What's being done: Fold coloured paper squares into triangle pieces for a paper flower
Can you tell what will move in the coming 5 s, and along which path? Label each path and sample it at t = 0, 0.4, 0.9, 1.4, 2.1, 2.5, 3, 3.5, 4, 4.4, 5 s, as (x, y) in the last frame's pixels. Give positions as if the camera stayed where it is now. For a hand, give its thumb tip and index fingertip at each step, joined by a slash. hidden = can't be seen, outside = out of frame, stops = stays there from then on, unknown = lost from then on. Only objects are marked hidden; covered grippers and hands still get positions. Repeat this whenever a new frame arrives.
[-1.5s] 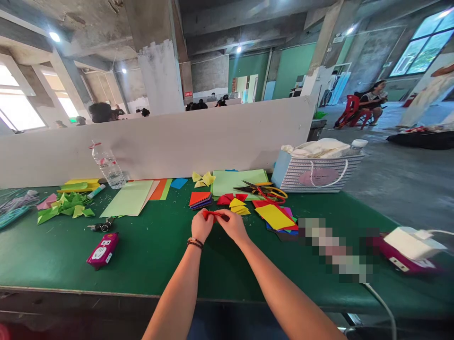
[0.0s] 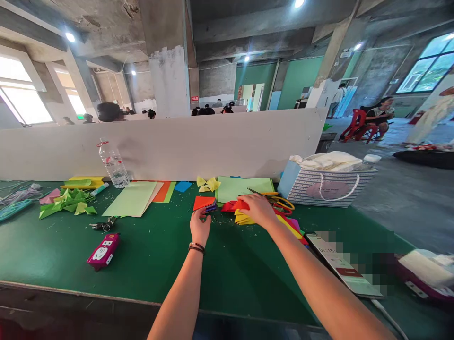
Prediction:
orange folded paper triangle: (240, 205) (227, 220) (230, 215) (234, 216) stops
orange paper square: (204, 202) (204, 202) (204, 202) (206, 200) (238, 272) (238, 270) (228, 254) (233, 252) (231, 258) stops
bunch of yellow folded paper triangles: (243, 217) (242, 212) (240, 206) (244, 210) (248, 214) stops
left hand: (208, 214)/(205, 210) (205, 211)/(203, 210) (203, 210)/(201, 204) (200, 198)/(200, 196) (228, 288)/(232, 283) (217, 265)/(218, 265) (220, 247)/(220, 242) (248, 269)/(233, 244) (239, 261)/(229, 250) (229, 278)/(229, 264) (227, 256)/(227, 246)
right hand: (241, 209)/(236, 200) (228, 222)/(226, 215) (235, 214)/(233, 208) (250, 208)/(245, 202) (260, 281)/(244, 277) (258, 277)/(245, 277) (243, 268)/(238, 263) (250, 264)/(250, 265) (246, 260)/(248, 266) (243, 261)/(242, 260) (239, 252)/(237, 249)

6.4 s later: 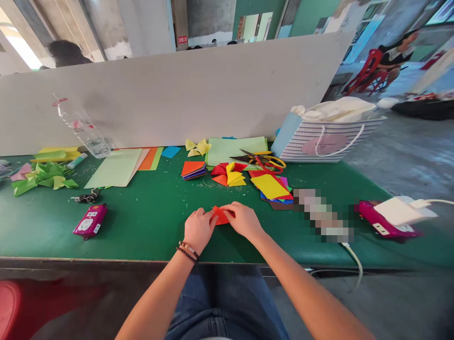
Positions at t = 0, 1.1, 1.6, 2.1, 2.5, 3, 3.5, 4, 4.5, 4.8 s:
left hand: (215, 216)/(214, 212) (215, 219)/(216, 210) (214, 218)/(216, 210) (214, 219)/(216, 210) (213, 216)/(215, 211) (214, 222)/(217, 211) (220, 229)/(217, 211) (229, 226)/(221, 214) stops
right hand: (226, 211)/(220, 210) (226, 212)/(220, 210) (220, 220)/(222, 223) (215, 222)/(216, 227) (207, 223)/(207, 228) (228, 228)/(223, 223) (230, 235)/(224, 231) (236, 222)/(235, 222) (234, 213)/(235, 213) (236, 203)/(237, 204)

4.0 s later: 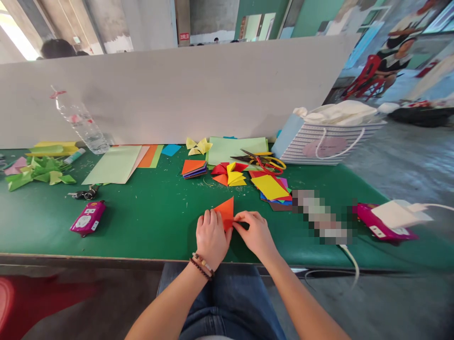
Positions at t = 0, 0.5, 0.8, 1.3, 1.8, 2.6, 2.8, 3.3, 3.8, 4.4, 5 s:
orange paper square: (226, 212) (226, 213) (226, 213) (227, 212) (224, 219) (212, 215) stops
left hand: (229, 226)/(221, 214) (230, 228)/(221, 215) (230, 228)/(221, 216) (230, 227)/(222, 216) (203, 216)/(211, 209) (208, 213)/(213, 210) (207, 214)/(212, 210) (207, 214)/(212, 211) (213, 226)/(211, 210) stops
right hand: (235, 222)/(234, 222) (234, 213)/(235, 213) (236, 203)/(237, 204) (237, 193)/(237, 193) (228, 202)/(226, 203) (217, 202)/(216, 200) (216, 206)/(219, 208) (215, 226)/(222, 232) (221, 226)/(219, 223) (219, 217)/(219, 216) (219, 193)/(220, 193)

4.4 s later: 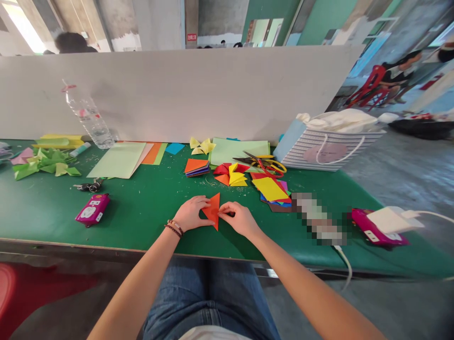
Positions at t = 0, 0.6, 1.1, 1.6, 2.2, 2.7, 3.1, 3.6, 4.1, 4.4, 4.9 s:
orange paper square: (214, 211) (213, 211) (214, 211) (214, 211) (211, 218) (215, 224) (222, 232) (215, 218) (217, 211) stops
left hand: (214, 225)/(212, 207) (215, 225)/(212, 207) (215, 225)/(213, 207) (207, 211)/(213, 208) (195, 205)/(204, 196) (204, 208)/(209, 202) (202, 214)/(209, 209) (207, 215)/(214, 202) (203, 214)/(207, 212) (214, 219)/(208, 210) (207, 209)/(207, 205)
right hand: (219, 214)/(220, 213) (221, 191)/(221, 191) (218, 195)/(221, 197) (216, 231)/(221, 234) (221, 217)/(204, 203) (220, 214)/(212, 214) (220, 216)/(210, 215) (226, 209)/(221, 211) (236, 213)/(228, 214) (228, 223)/(219, 217) (222, 204)/(225, 207)

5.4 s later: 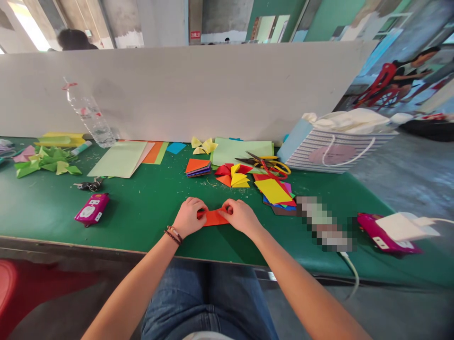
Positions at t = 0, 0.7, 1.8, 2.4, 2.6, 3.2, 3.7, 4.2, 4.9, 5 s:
orange paper square: (216, 217) (216, 218) (220, 205) (215, 198) (215, 199) (216, 201) (216, 201) (215, 202) (216, 200) (217, 199)
left hand: (202, 215)/(208, 214) (204, 215)/(208, 212) (203, 220)/(203, 205) (208, 204)/(209, 202) (206, 200)/(207, 198) (208, 203)/(210, 201) (208, 203)/(211, 201) (207, 204)/(211, 201) (211, 205)/(210, 194) (209, 203)/(207, 191)
right hand: (221, 211)/(224, 212) (223, 212)/(225, 212) (231, 213)/(231, 215) (229, 200)/(227, 201) (227, 194)/(226, 197) (224, 195)/(223, 194) (224, 194)/(222, 194) (224, 195)/(221, 195) (224, 194)/(221, 193) (226, 193)/(224, 191)

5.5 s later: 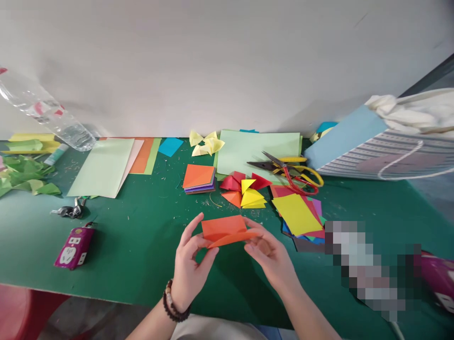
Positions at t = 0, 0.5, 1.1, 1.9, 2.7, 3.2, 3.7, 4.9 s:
orange paper square: (227, 231) (222, 251) (222, 250) (223, 250) (222, 249) (222, 250) (224, 250) (229, 241)
left hand: (213, 247)/(213, 250) (208, 254)/(202, 247) (219, 281)/(223, 260) (220, 281)/(224, 259) (224, 279)/(226, 259) (220, 271)/(223, 257) (217, 251)/(216, 253) (219, 249)/(217, 251)
right hand: (245, 242)/(244, 237) (232, 244)/(235, 247) (232, 249)/(235, 249) (232, 246)/(237, 253) (233, 245)/(238, 256) (232, 245)/(238, 255) (234, 246)/(236, 247) (233, 250)/(232, 253)

